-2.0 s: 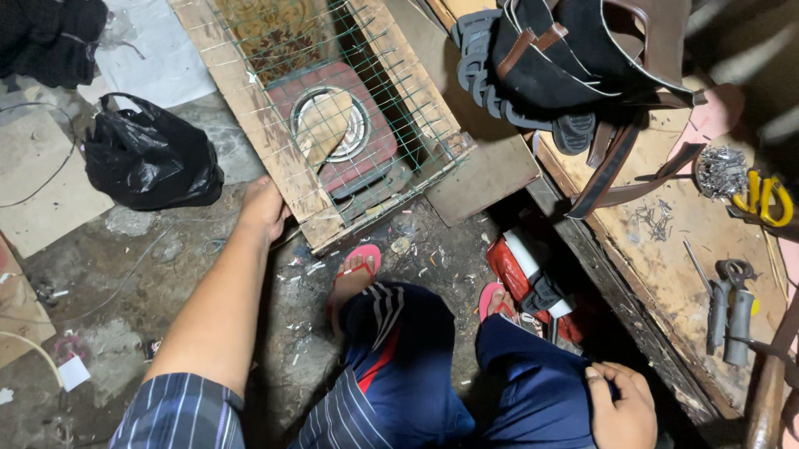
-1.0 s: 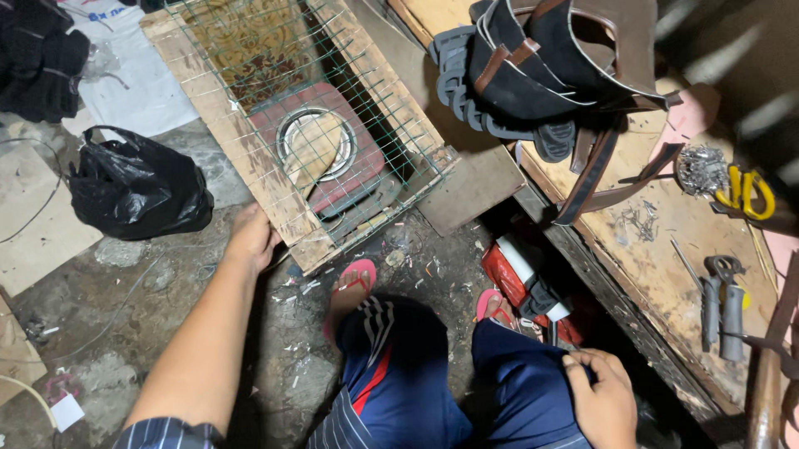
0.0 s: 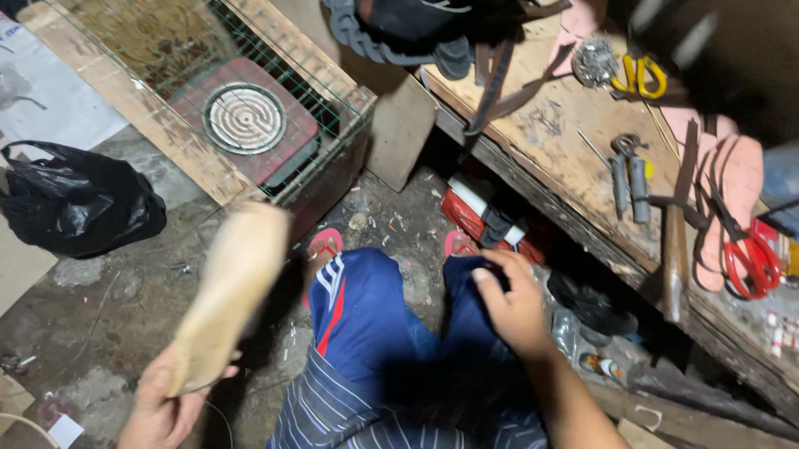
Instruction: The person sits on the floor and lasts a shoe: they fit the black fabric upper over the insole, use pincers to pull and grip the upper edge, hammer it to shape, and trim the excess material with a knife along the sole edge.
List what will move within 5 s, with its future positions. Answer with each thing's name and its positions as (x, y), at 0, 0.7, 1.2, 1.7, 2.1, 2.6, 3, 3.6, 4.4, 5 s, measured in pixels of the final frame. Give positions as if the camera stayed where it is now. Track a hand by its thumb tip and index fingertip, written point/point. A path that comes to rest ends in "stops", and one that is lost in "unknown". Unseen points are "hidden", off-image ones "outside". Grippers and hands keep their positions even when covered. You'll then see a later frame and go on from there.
wooden shoe last with pink insole: (232, 294) (449, 334) (455, 336) (468, 319) stops
black shoe upper with brown trim: hidden hidden (629, 21) (674, 29) (643, 253) outside (193, 346) (270, 171) (267, 171) (270, 114)
left hand: (163, 365)/(215, 324) (505, 402)/(492, 347) (584, 68)/(618, 5) outside/(638, 14) (558, 274)/(564, 267) outside (171, 407)/(190, 393) (254, 189)/(259, 193) (271, 187)/(246, 200) (253, 139)/(261, 138)
right hand: (480, 273)/(486, 254) (593, 371)/(593, 357) (629, 342)/(625, 334) (630, 305)/(628, 299) (624, 336)/(619, 325) outside/(579, 439) (562, 415)/(582, 392) (535, 321)/(541, 304) (523, 316)/(525, 303) (520, 283)/(522, 272)

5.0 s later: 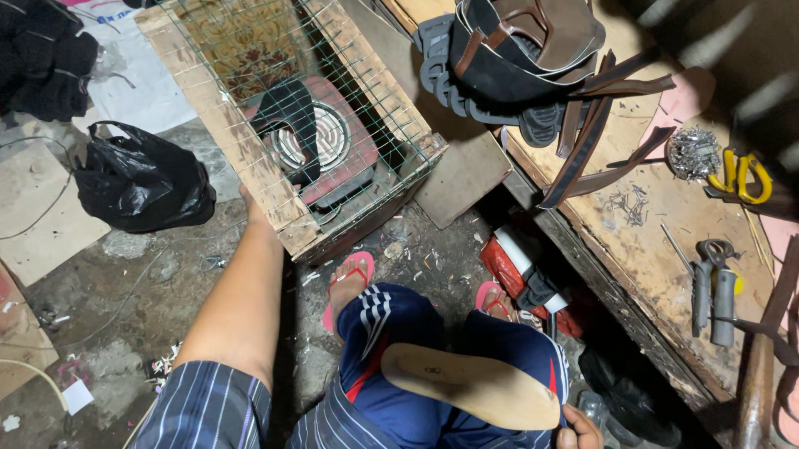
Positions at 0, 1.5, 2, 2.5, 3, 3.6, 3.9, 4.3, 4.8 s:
wooden shoe last with pink insole: (472, 385) (472, 385) (472, 385) (472, 385) (410, 404) (449, 425) (454, 425) (454, 422) (445, 443)
black shoe upper with brown trim: (287, 127) (155, 324) outside outside outside outside outside outside outside
left hand: (259, 155)/(270, 154) (116, 387)/(151, 349) outside outside outside outside outside outside outside
right hand: (564, 414)/(567, 395) outside outside outside outside outside outside outside outside

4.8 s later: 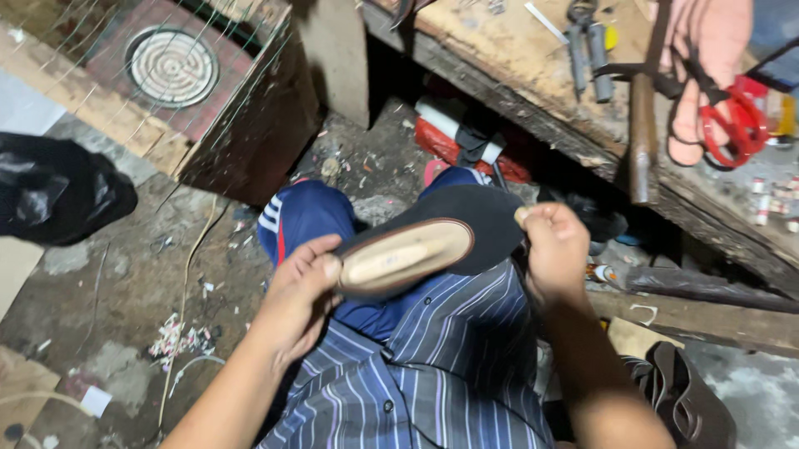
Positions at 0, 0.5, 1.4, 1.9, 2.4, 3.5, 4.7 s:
wooden shoe last with pink insole: (409, 254) (418, 384) (311, 253) (304, 236) (292, 232) (296, 229) (266, 228)
black shoe upper with brown trim: (434, 242) (421, 289) (312, 225) (318, 235) (315, 235) (307, 233) (295, 226)
left hand: (336, 258)/(339, 241) (413, 260)/(424, 218) (247, 143)/(263, 143) (249, 181)/(265, 176) (246, 191)/(268, 181) (244, 201)/(267, 186) (232, 191)/(253, 181)
right hand: (525, 213)/(526, 212) (464, 172)/(468, 167) (404, 227)/(387, 222) (399, 278)/(392, 281) (385, 282)/(383, 279) (328, 293)/(348, 265) (351, 275)/(353, 271)

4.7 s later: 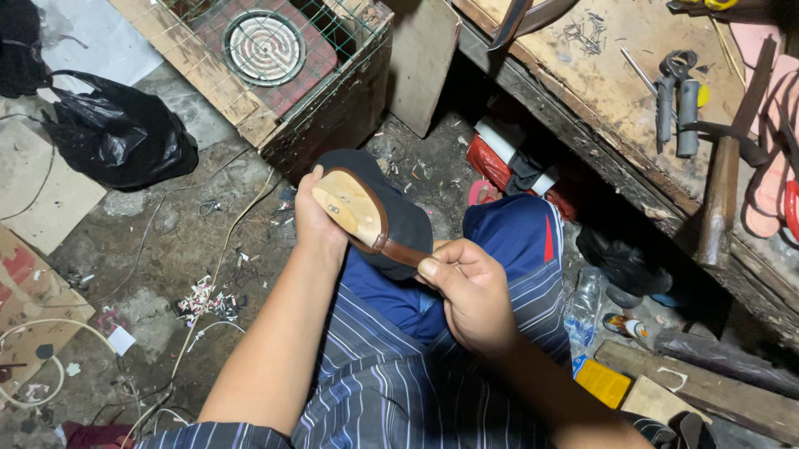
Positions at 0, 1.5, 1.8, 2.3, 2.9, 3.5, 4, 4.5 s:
wooden shoe last with pink insole: (351, 208) (366, 211) (397, 213) (455, 228) (519, 230) (627, 330) (491, 304) (496, 248)
black shoe upper with brown trim: (377, 212) (380, 215) (386, 210) (421, 208) (533, 248) (635, 326) (493, 296) (497, 238)
left hand: (318, 168)/(339, 163) (315, 169)/(338, 162) (321, 175)/(332, 172) (384, 180)/(387, 179) (512, 265)/(511, 235) (618, 357)/(607, 298) (523, 271)/(520, 234) (519, 211)/(511, 182)
right hand: (430, 268)/(433, 266) (424, 284)/(453, 240) (429, 261)/(468, 228) (444, 262)/(484, 220) (518, 283)/(547, 256) (651, 340)/(670, 316) (537, 237)/(527, 241) (538, 164)/(535, 168)

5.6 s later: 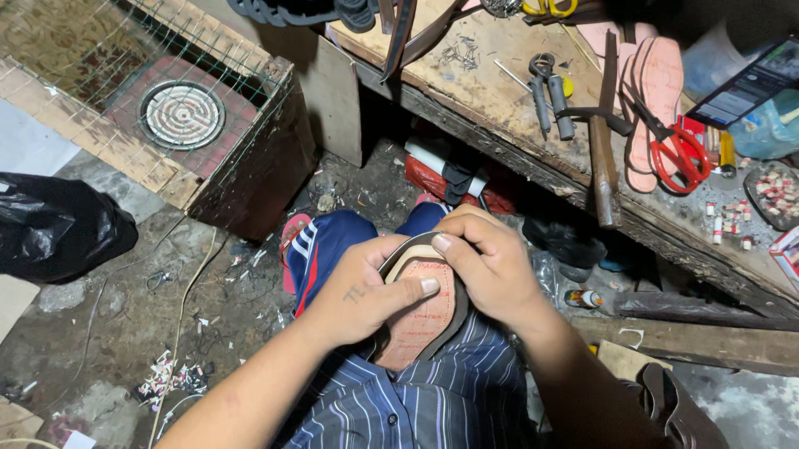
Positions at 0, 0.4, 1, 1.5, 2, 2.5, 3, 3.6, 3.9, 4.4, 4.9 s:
wooden shoe last with pink insole: (416, 309) (407, 285) (317, 200) (299, 186) (334, 230) (328, 263) (336, 255) (299, 201) (289, 184) (304, 219) (265, 235)
black shoe upper with brown trim: (419, 297) (411, 276) (317, 192) (297, 180) (332, 226) (377, 282) (369, 271) (301, 177) (286, 158) (294, 194) (249, 231)
grey-handled pincers: (548, 95) (548, 95) (545, 74) (582, 13) (466, 269) (459, 318) (468, 327) (365, 222) (338, 195) (347, 226) (290, 261)
left hand: (432, 288)/(435, 269) (417, 262)/(425, 236) (311, 187)/(309, 158) (291, 171)/(287, 144) (343, 240)/(328, 196) (399, 291)/(395, 262) (404, 309)/(411, 270) (291, 187)/(295, 146) (266, 159)/(274, 135) (279, 201)/(275, 178) (223, 226)/(236, 208)
right hand: (442, 240)/(437, 240) (439, 224)/(428, 217) (526, 100)/(557, 88) (592, 20)/(586, 23) (449, 276)/(430, 247) (461, 363)/(439, 327) (476, 361)/(480, 354) (334, 222)/(354, 201) (305, 195)/(324, 176) (328, 254)/(349, 233) (297, 279)/(299, 253)

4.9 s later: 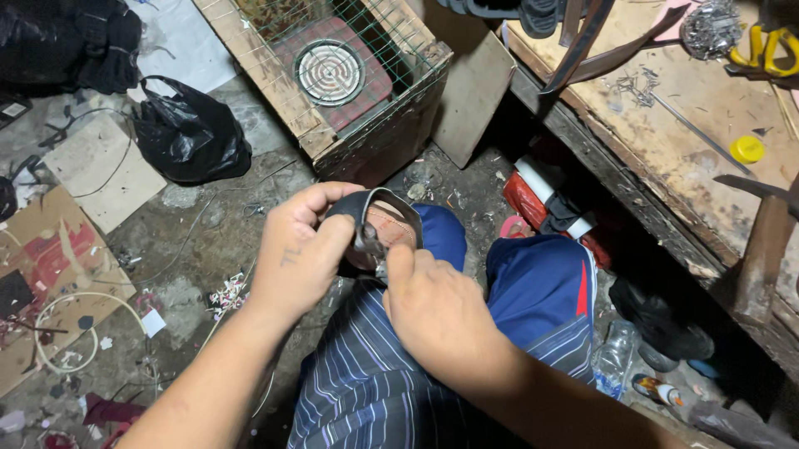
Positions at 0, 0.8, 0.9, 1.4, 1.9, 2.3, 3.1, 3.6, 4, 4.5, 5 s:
wooden shoe last with pink insole: (385, 233) (371, 206) (384, 207) (492, 297) (520, 304) (526, 295) (530, 301) (447, 220) (416, 210) (423, 250) (416, 251)
black shoe upper with brown trim: (372, 224) (362, 194) (375, 196) (497, 291) (523, 302) (530, 291) (538, 292) (430, 194) (395, 183) (417, 231) (410, 232)
grey-handled pincers: (378, 253) (638, 142) (639, 145) (643, 159) (643, 159) (643, 159) (643, 159) (644, 157) (692, 140) (464, 315) (461, 310)
wooden-handled hammer: (767, 243) (767, 243) (767, 243) (764, 238) (646, 315) (691, 350) (797, 229) (784, 234) stops
left hand: (352, 212)/(366, 196) (331, 173)/(324, 133) (350, 175)/(333, 124) (534, 244)/(549, 214) (573, 264)/(574, 260) (565, 263)/(570, 263) (575, 275)/(575, 250) (438, 207)/(431, 170) (409, 202)/(408, 163) (437, 261)/(444, 225) (433, 259)/(437, 219)
right hand: (394, 285)/(406, 261) (626, 166)/(659, 141) (620, 169)/(661, 141) (734, 270)/(782, 271) (617, 325)/(624, 327) (646, 330)/(643, 343) (778, 267)/outside (643, 194)/(692, 173) (705, 156)/(686, 133) (486, 340)/(449, 314) (461, 318)/(447, 313)

